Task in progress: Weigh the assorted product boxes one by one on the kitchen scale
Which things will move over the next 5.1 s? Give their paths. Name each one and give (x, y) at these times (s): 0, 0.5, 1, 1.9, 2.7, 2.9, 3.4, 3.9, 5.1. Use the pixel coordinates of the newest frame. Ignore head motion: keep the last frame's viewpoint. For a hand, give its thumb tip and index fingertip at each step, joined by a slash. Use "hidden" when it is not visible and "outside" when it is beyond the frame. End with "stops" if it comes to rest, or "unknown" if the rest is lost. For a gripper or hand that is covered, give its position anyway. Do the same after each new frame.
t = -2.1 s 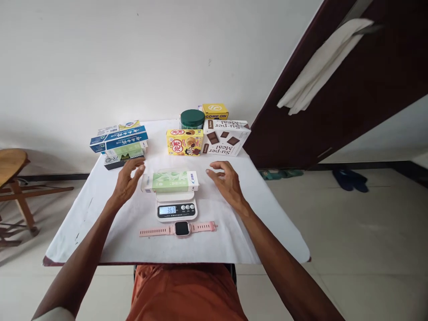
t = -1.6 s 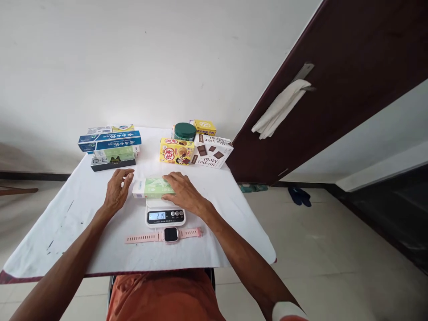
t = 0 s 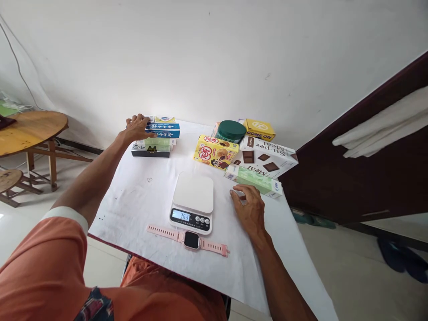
long blue toothpaste box: (155, 130) (152, 131) (164, 136) (185, 185) (259, 179) (269, 178) (273, 177) stops
white soap box: (143, 120) (143, 120) (143, 120) (143, 120) (143, 120) (143, 120) (143, 120) (144, 121) (181, 157)
left hand: (157, 135)/(150, 122) (152, 139)/(152, 125) (161, 147)/(161, 131) (158, 162)/(163, 162) (147, 161)/(154, 162) (148, 161)/(155, 164) (155, 168)/(156, 168) (155, 132)/(153, 120) (190, 174)/(194, 154)
right hand: (232, 191)/(232, 190) (233, 191)/(232, 190) (234, 189)/(232, 189) (217, 187)/(222, 177) (250, 184)/(254, 170) (264, 179)/(268, 169) (232, 185)/(235, 190) (226, 185)/(225, 198) (222, 187)/(223, 197)

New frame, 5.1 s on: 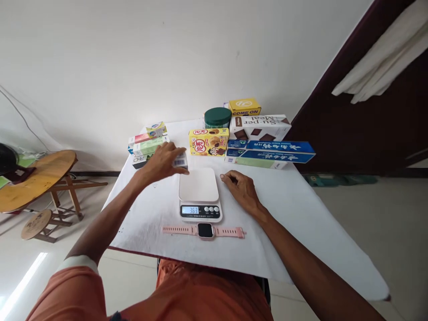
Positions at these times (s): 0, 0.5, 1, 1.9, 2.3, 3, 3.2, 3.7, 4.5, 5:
white soap box: (177, 160) (201, 180) (213, 162) (280, 139) stops
yellow soap box: (156, 129) (156, 129) (156, 129) (156, 129) (158, 130) (170, 143) (194, 178) (199, 182) (243, 137) (245, 138)
left hand: (188, 172)/(186, 153) (214, 197)/(210, 168) (216, 172)/(219, 154) (238, 140)/(234, 127) (161, 133)/(152, 124) (173, 151)/(168, 138) (195, 189)/(193, 171) (200, 193)/(201, 165) (243, 147)/(245, 130) (245, 147)/(247, 131)

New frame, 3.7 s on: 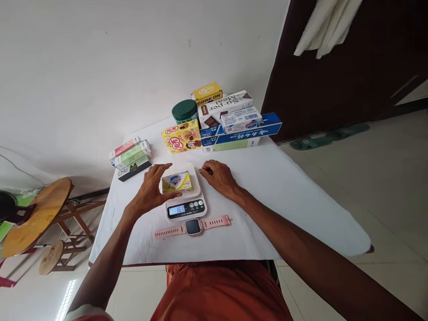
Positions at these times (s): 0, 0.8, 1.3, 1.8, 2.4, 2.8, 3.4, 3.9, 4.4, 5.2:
yellow soap box: (177, 183) (210, 127) stops
green and white toothpaste box: (132, 155) (132, 155) (132, 155) (132, 155) (132, 155) (132, 155) (135, 158) (148, 171) (179, 185) (232, 154)
left hand: (180, 193)/(175, 165) (211, 136)/(210, 120) (214, 136)/(212, 120) (209, 137)/(205, 128) (209, 137)/(204, 126) (165, 151)/(158, 136) (139, 165)/(131, 156) (149, 182)/(141, 172) (177, 202)/(171, 176) (219, 169)/(219, 150)
right hand: (202, 170)/(203, 175) (202, 170)/(203, 175) (201, 170)/(202, 175) (202, 171)/(202, 175) (202, 171)/(203, 176) (201, 172)/(204, 177) (200, 173)/(204, 178) (200, 170)/(204, 176) (202, 168)/(204, 175) (243, 191)/(247, 200)

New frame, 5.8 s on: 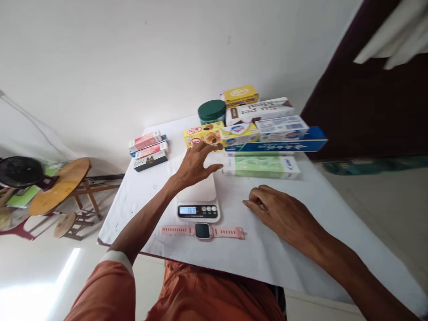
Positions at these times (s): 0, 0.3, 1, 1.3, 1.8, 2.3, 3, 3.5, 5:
black and silver toothpaste box: (150, 161) (150, 160) (152, 167) (183, 178) (191, 182) (195, 178) (269, 154) (263, 160) (263, 160)
pink and white toothpaste box: (145, 140) (145, 140) (145, 140) (145, 140) (145, 140) (145, 140) (145, 140) (145, 140) (181, 172)
left hand: (220, 165)/(218, 150) (153, 162)/(149, 153) (151, 173)/(147, 168) (175, 184)/(172, 174) (179, 180)/(175, 165) (190, 185)/(188, 173) (258, 162)/(253, 145) (152, 158)/(150, 150) (180, 182)/(179, 165)
right hand: (245, 199)/(254, 208) (219, 183)/(224, 189) (222, 182)/(223, 188) (226, 176)/(226, 182) (223, 181)/(226, 189) (228, 188)/(226, 191) (227, 188)/(224, 189) (225, 190)/(227, 195) (227, 187)/(228, 194)

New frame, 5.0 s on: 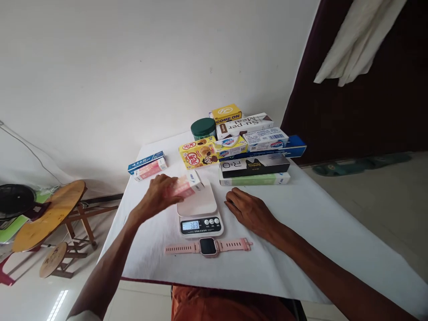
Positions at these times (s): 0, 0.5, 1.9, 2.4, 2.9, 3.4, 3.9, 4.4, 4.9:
pink and white toothpaste box: (181, 187) (193, 194) (258, 156) stops
long blue toothpaste box: (146, 161) (146, 161) (146, 161) (148, 161) (147, 158) (168, 171) (193, 196) (202, 150) (252, 128)
left hand: (180, 197)/(178, 181) (187, 202)/(186, 177) (260, 166)/(248, 147) (152, 163)/(150, 157) (149, 163)/(148, 157) (166, 180)/(164, 168) (185, 206)/(187, 184) (188, 162)/(181, 147) (244, 138)/(237, 126)

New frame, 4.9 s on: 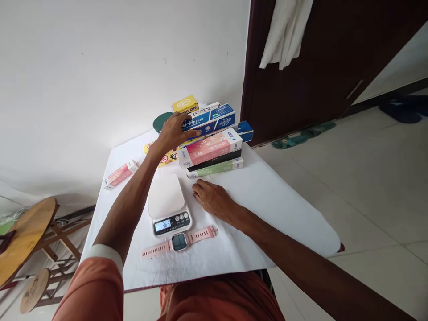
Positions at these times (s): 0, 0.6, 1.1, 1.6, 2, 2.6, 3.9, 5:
long blue toothpaste box: (202, 122) (195, 130) (195, 130) (195, 130) (195, 130) (195, 130) (200, 121) (159, 201)
pink and white toothpaste box: (121, 174) (119, 175) (118, 179) (157, 191) (163, 193) (161, 188) (208, 142) (208, 142)
left hand: (199, 131)/(193, 120) (128, 175)/(119, 164) (118, 185)/(114, 178) (152, 202)/(152, 187) (157, 205)/(154, 180) (154, 199)/(151, 182) (190, 132)/(190, 122) (155, 211)/(156, 190)

